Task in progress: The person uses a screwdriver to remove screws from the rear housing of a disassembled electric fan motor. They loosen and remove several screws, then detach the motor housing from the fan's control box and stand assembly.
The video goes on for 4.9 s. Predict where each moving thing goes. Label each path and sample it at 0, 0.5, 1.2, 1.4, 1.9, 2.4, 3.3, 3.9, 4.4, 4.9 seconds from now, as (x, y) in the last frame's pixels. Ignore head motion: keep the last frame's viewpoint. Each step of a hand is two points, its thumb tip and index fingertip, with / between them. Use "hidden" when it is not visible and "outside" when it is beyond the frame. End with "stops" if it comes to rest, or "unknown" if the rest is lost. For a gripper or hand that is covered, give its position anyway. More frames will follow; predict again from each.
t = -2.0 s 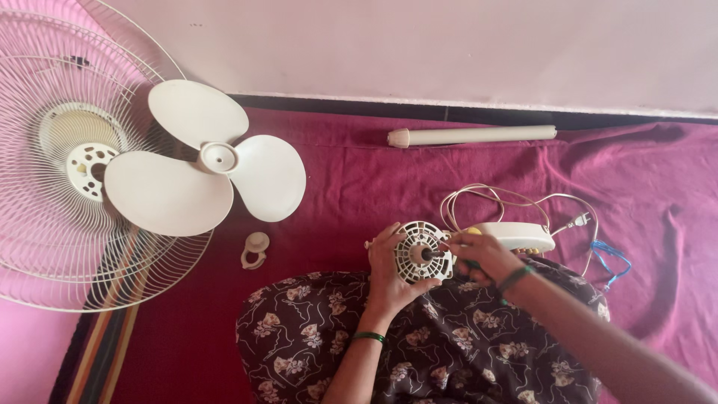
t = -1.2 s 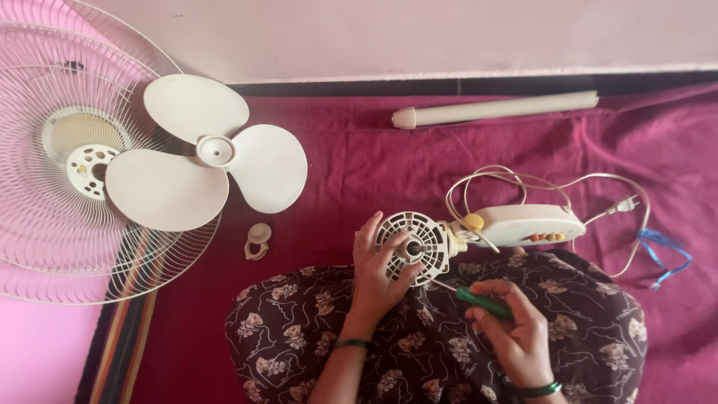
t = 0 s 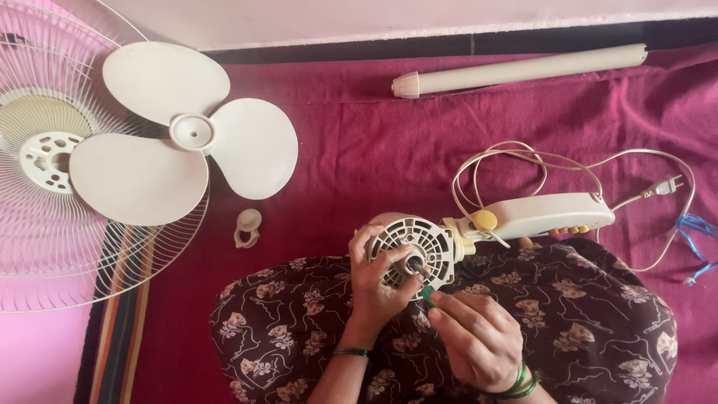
cream fan motor with attached control box: (460, 238) (460, 239) (459, 240) (460, 241) (460, 240) (459, 243) (460, 241) (456, 242) (457, 223) (437, 215)
green-handled screwdriver: (429, 294) (422, 295) (429, 295) (426, 296) (435, 305) (432, 294) (431, 280) (476, 275) (537, 236) (508, 244)
left hand: (419, 272)/(408, 252) (425, 278)/(410, 258) (418, 281)/(408, 261) (420, 280)/(409, 260) (418, 282)/(407, 262) (417, 282)/(407, 262) (421, 283)/(408, 263) (416, 277)/(404, 259) (416, 228)/(397, 211) (383, 222)/(369, 202)
right hand: (440, 315)/(435, 306) (427, 320)/(436, 305) (424, 318)/(432, 310) (424, 315)/(435, 295) (433, 320)/(446, 308) (435, 311)/(439, 300) (433, 290)/(442, 279) (492, 281)/(516, 261) (574, 227)/(560, 214) (532, 226)/(528, 214)

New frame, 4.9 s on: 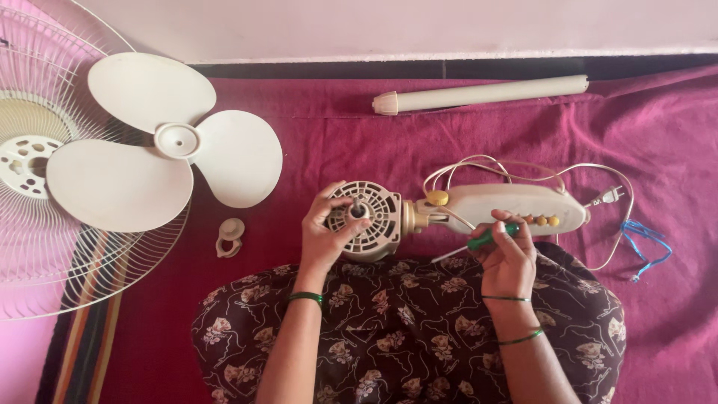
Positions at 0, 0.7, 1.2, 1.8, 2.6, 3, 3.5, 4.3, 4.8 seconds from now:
cream fan motor with attached control box: (417, 215) (385, 200) (388, 204) (365, 225) (420, 245) (430, 238) (452, 251) stops
green-handled screwdriver: (480, 241) (454, 243) (462, 256) (456, 260) (469, 263) (474, 260) (491, 242) (475, 251) (466, 254)
left hand: (369, 222)/(355, 204) (329, 206)/(321, 190) (334, 219)/(323, 198) (332, 249)/(310, 215) (401, 281)/(358, 245) (410, 272)/(366, 239) (443, 289)/(417, 252) stops
right hand: (501, 224)/(497, 214) (467, 224)/(467, 207) (466, 216)/(468, 207) (451, 232)/(453, 226) (468, 232)/(462, 223) (477, 243)/(481, 211) (501, 242)/(514, 245) (474, 249)/(481, 252) (464, 252)/(468, 259)

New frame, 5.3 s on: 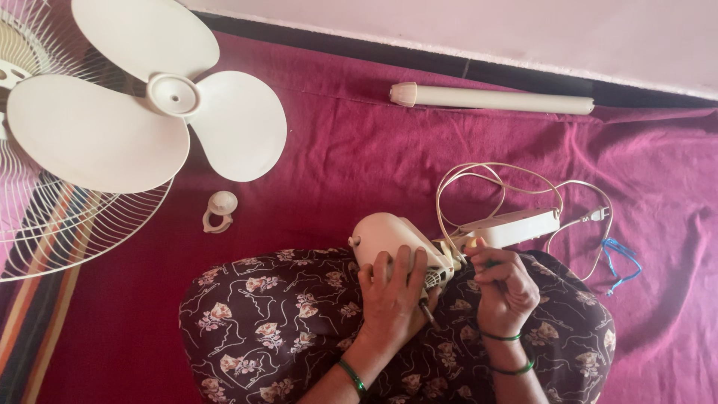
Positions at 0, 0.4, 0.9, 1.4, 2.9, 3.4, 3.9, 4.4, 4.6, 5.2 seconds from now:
cream fan motor with attached control box: (449, 251) (449, 252) (447, 250) (448, 251) (449, 254) (449, 252) (451, 247) (451, 229) (453, 229) (452, 253)
green-handled screwdriver: (472, 258) (471, 261) (466, 256) (470, 259) (478, 266) (480, 268) (542, 253) (532, 227) (521, 227) (497, 280)
left hand: (433, 291)/(420, 252) (433, 290)/(418, 253) (433, 292)/(419, 257) (435, 290)/(419, 252) (433, 291)/(418, 253) (434, 291)/(419, 251) (438, 279)/(413, 240) (448, 254)/(405, 216) (446, 252)/(407, 216) (446, 312)/(435, 262)
right hand: (473, 261)/(480, 277) (514, 261)/(487, 261) (473, 245)/(458, 230) (507, 239)/(505, 222) (477, 283)/(475, 274) (482, 285)/(479, 279) (533, 260)/(534, 238) (543, 224)/(524, 219) (532, 220)/(516, 217) (486, 272)/(487, 259)

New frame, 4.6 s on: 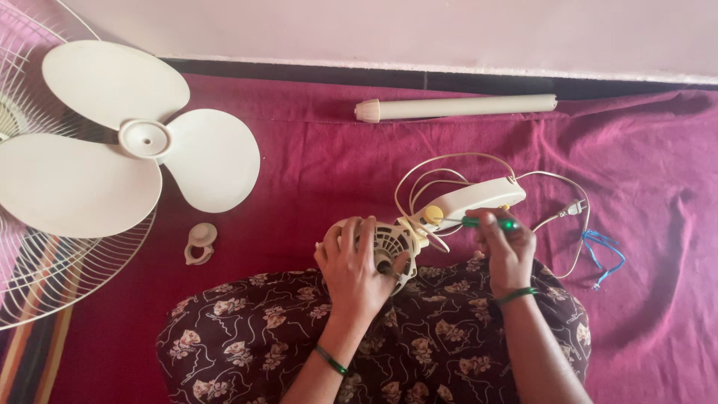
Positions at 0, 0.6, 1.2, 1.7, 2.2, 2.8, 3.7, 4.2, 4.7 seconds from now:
cream fan motor with attached control box: (415, 230) (419, 254) (423, 251) (433, 253) stops
green-handled screwdriver: (480, 222) (459, 275) (457, 285) (457, 279) (455, 279) (448, 269) (456, 276) (445, 265) (439, 262)
left hand: (410, 252)/(368, 222) (420, 311)/(402, 263) (421, 255)/(420, 229) (434, 247)/(426, 240) (433, 248)/(432, 239) (433, 255)/(433, 239) (429, 255)/(433, 240) stops
right hand: (488, 214)/(476, 214) (448, 268)/(448, 255) (451, 284)/(450, 267) (458, 280)/(458, 268) (455, 281)/(454, 268) (454, 278)/(447, 266) (457, 279)/(453, 269) (457, 282)/(449, 265) (456, 285)/(445, 258)

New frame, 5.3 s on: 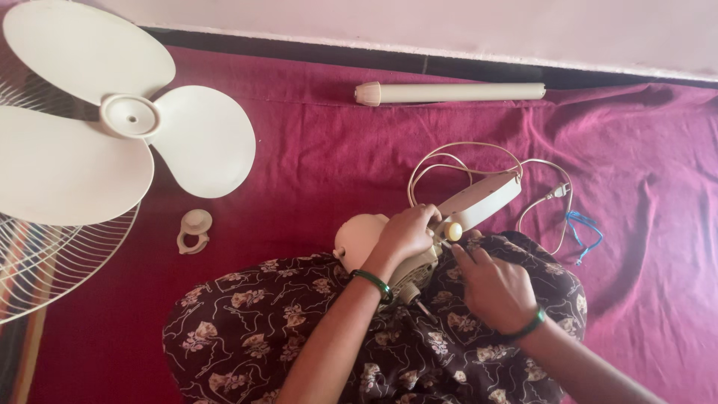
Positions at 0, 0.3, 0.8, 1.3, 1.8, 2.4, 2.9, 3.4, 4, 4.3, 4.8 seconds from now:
cream fan motor with attached control box: (435, 238) (429, 236) (422, 234) (416, 232) (401, 192) (402, 180) (365, 154) (338, 150) (335, 144) (330, 138) (310, 120)
green-handled screwdriver: (450, 247) (501, 247) (464, 204) (454, 204) (446, 173) (421, 172) (430, 183) (402, 184) (368, 141) (350, 134) (374, 154)
left hand: (430, 233)/(436, 220) (416, 211)/(424, 206) (417, 252)/(401, 221) (396, 271)/(371, 233) (348, 166)/(345, 161) (399, 203)/(364, 164) (314, 133)/(313, 136) (282, 129)/(288, 129) (287, 124)/(290, 125) (280, 119)/(290, 127) (256, 107)/(268, 123)
right hand: (472, 278)/(456, 244) (494, 257)/(488, 243) (467, 215)/(453, 193) (458, 221)/(446, 194) (459, 192)/(441, 160) (429, 180)/(417, 154) (425, 182)/(415, 172) (395, 185)/(391, 172) (353, 142)/(348, 127) (351, 144)/(349, 128) (378, 162)/(366, 135)

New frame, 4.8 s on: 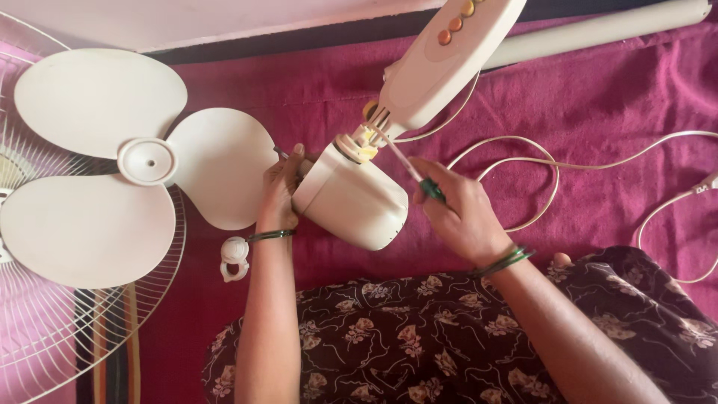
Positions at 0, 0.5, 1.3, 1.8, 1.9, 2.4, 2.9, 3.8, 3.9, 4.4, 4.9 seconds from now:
cream fan motor with attached control box: (359, 146) (363, 149) (367, 153) (408, 180) (418, 188) (439, 195) (387, 194) (418, 217) (427, 219) (453, 231) (437, 226)
green-handled screwdriver: (426, 185) (416, 200) (418, 177) (453, 207) (458, 214) (470, 223) (429, 243) (435, 219) (456, 227) (678, 177) (696, 198)
left hand: (297, 147)/(316, 159) (301, 150)/(320, 165) (305, 152)/(322, 168) (361, 211)/(364, 218) (386, 227)/(384, 228) (420, 242)/(407, 237) (329, 223)/(337, 217) (365, 235)/(364, 237) (373, 239)/(370, 239) (400, 251)/(397, 248) (376, 242)/(376, 242)
right hand: (432, 195)/(415, 162) (418, 202)/(405, 179) (417, 183)/(412, 157) (450, 214)/(446, 186) (453, 222)/(448, 191) (467, 230)/(464, 206) (422, 256)/(417, 217) (440, 224)/(423, 183) (454, 235)/(453, 185) (641, 165)/(670, 128) (691, 168)/(684, 143)

